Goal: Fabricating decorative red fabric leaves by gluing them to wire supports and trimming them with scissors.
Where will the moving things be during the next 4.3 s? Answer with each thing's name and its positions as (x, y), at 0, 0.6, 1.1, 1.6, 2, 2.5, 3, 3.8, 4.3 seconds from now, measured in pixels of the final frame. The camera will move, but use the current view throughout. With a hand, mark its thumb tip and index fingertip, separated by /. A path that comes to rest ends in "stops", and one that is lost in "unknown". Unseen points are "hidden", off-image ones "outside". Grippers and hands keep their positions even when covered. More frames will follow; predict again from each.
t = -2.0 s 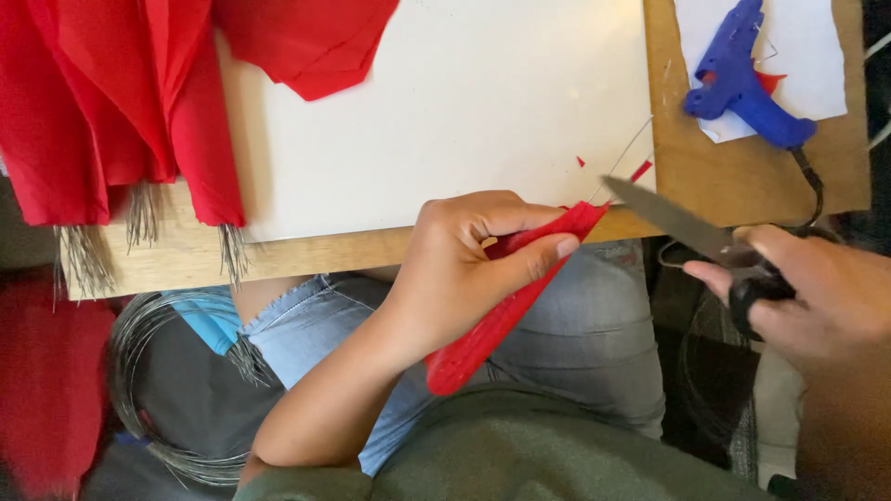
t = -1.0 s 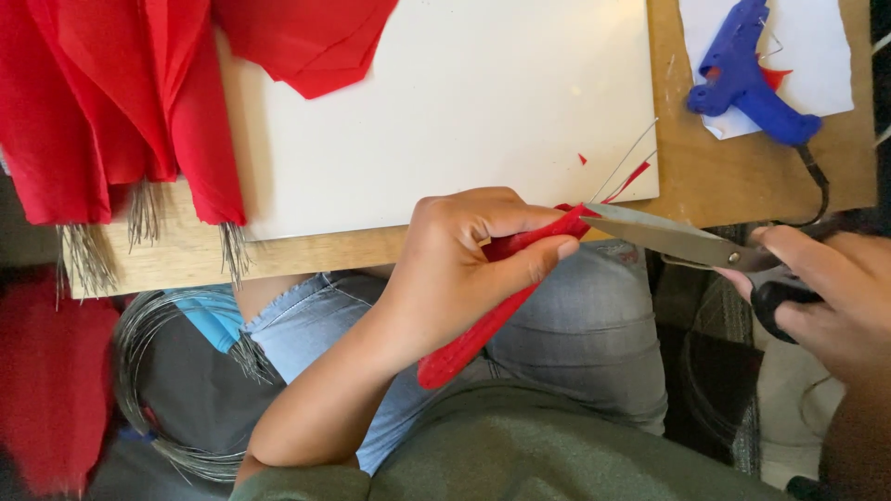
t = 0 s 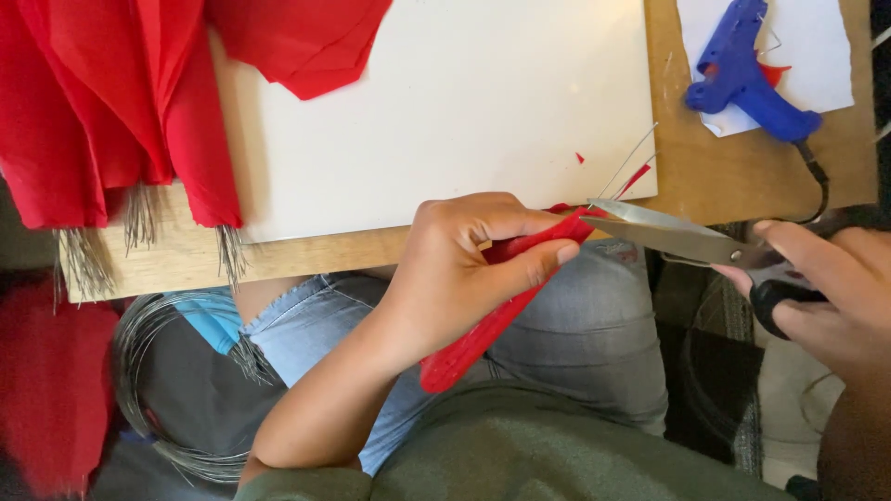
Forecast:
red fabric leaf with wire supports: (501, 306) (570, 231) (484, 188) (611, 290) (575, 319) (559, 314) (538, 331) (517, 334) (520, 332)
black-handled scissors: (735, 255) (867, 278) (828, 240) (775, 296) (730, 255) (691, 269) (718, 271) (738, 271) (735, 274)
left hand: (568, 246)/(582, 228) (568, 253)/(581, 234) (587, 299)/(614, 290) (574, 288)/(550, 290) (599, 282)/(601, 267) (576, 262)/(575, 249) (569, 260)/(552, 276) (570, 278)/(580, 266) (568, 280)/(571, 273)
right hand: (725, 273)/(775, 254) (777, 262)/(823, 254) (770, 325)/(730, 245) (654, 361)/(712, 259) (622, 285)/(666, 248) (655, 289)/(694, 254) (696, 273)/(743, 249) (768, 291)/(760, 242) (754, 290)/(759, 249)

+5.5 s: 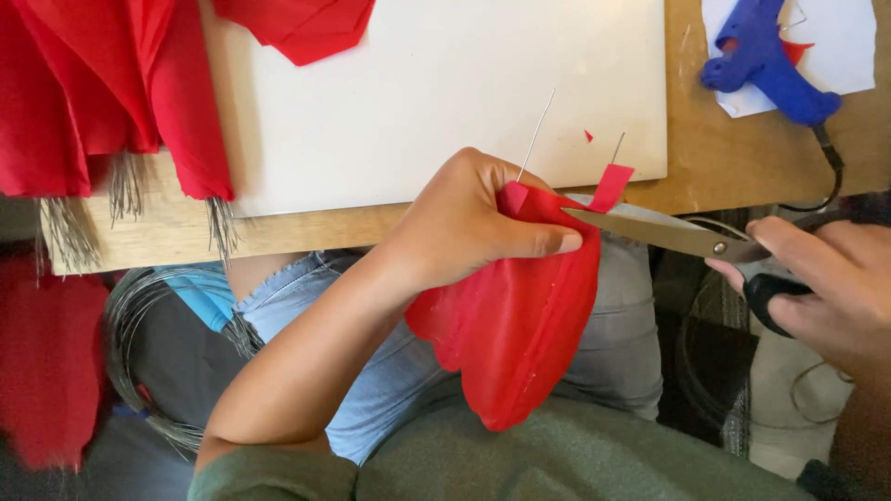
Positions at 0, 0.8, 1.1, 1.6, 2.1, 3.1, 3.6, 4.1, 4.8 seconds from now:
red fabric leaf with wire supports: (518, 306) (540, 287) (565, 260) (570, 268) (581, 290) (579, 147) (556, 144) (455, 222) (427, 161)
black-handled scissors: (720, 248) (710, 235) (685, 273) (680, 268) (688, 258) (833, 234) (798, 234) (686, 234) (598, 324)
left hand: (575, 240)/(569, 238) (567, 199)/(566, 202) (566, 189)/(567, 180) (572, 201)/(573, 196) (585, 214)/(585, 210) (634, 320)/(649, 323) (460, 320)/(415, 208) (551, 293)/(540, 267) (538, 246)/(511, 226)
right hand: (717, 271)/(755, 242) (678, 264)/(717, 236) (670, 284)/(697, 262) (685, 277)/(693, 257) (741, 290)/(703, 249) (730, 324)/(713, 249) (656, 278)/(714, 228) (617, 319)/(618, 245) (582, 370)/(558, 330)

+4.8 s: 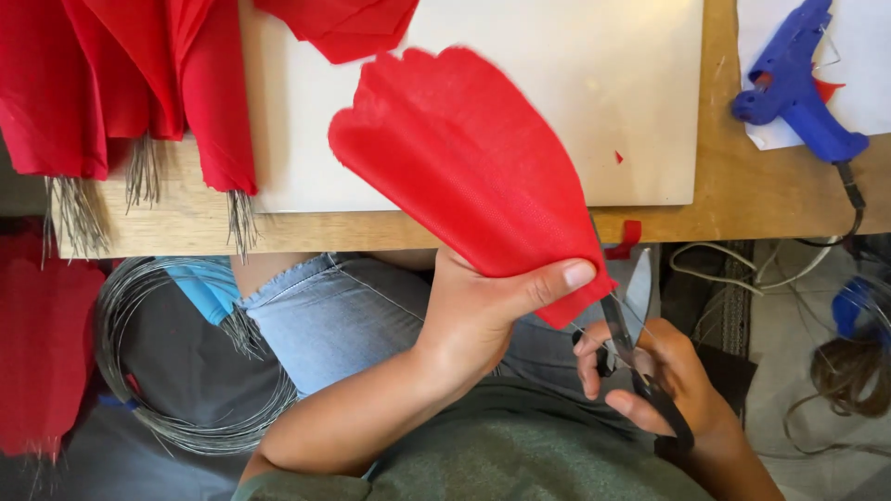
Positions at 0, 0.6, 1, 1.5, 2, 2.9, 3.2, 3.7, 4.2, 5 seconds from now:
red fabric leaf with wire supports: (473, 174) (483, 162) (480, 160) (479, 154) (476, 152) (480, 156) (491, 143) (490, 146) (479, 150) (357, 179)
black-handled scissors: (626, 348) (617, 338) (611, 333) (604, 322) (602, 305) (597, 331) (586, 318) (583, 309) (580, 306) (565, 246)
left hand: (582, 268)/(553, 246) (589, 268)/(574, 258) (584, 261)/(573, 258) (579, 251)/(564, 246) (574, 244)/(556, 240) (574, 273)/(555, 236) (569, 264)/(552, 229) (572, 261)/(553, 229) (561, 256)/(546, 225) (483, 224)/(467, 208)
right hand: (610, 393)/(583, 351) (587, 382)/(574, 339) (583, 375)/(571, 335) (570, 363)/(568, 330) (571, 346)/(577, 332) (563, 383)/(554, 324) (550, 368)/(541, 319) (549, 360)/(550, 325) (550, 373)/(538, 315) (591, 337)/(537, 282)

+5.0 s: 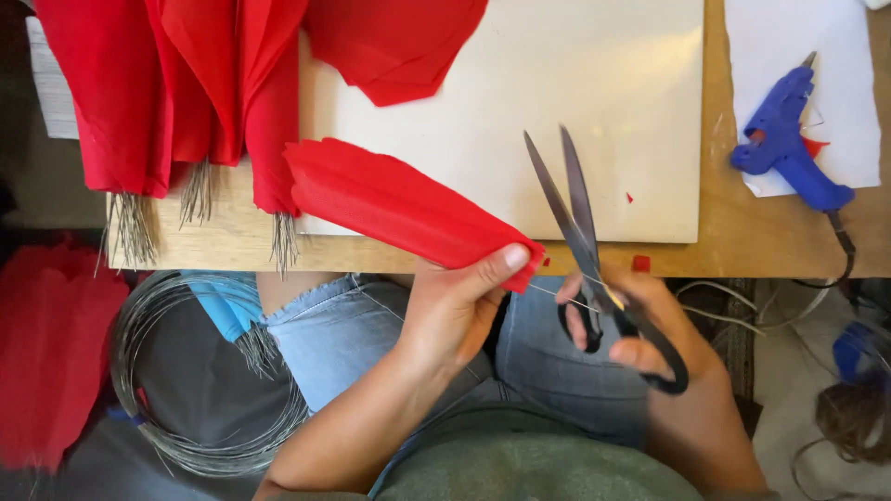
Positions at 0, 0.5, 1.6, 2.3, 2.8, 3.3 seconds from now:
red fabric leaf with wire supports: (408, 206) (441, 202) (451, 177) (427, 184) (446, 192) (433, 190)
black-handled scissors: (592, 271) (582, 324) (576, 311) (636, 269) (577, 314) (569, 313)
left hand: (517, 250)/(502, 235) (541, 265)/(524, 253) (554, 261)/(539, 259) (524, 252)/(508, 223) (554, 271)/(531, 239) (536, 264)/(519, 252)
right hand: (617, 351)/(564, 303) (577, 394)/(558, 328) (553, 383)/(558, 324) (596, 313)/(598, 275) (564, 397)/(554, 329) (543, 368)/(558, 326)

